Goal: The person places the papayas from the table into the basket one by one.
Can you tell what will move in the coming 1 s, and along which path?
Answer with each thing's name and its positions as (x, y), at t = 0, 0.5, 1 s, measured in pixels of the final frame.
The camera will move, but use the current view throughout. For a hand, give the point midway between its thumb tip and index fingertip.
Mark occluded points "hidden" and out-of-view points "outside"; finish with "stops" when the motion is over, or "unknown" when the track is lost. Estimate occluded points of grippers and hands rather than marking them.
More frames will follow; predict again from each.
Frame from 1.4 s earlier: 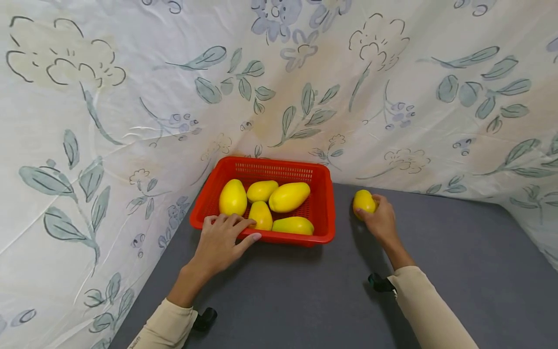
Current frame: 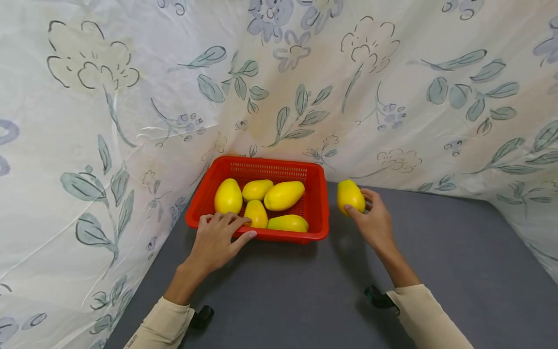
yellow papaya: (350, 198) (332, 196) (299, 203)
right hand: (358, 197) (339, 197) (328, 202)

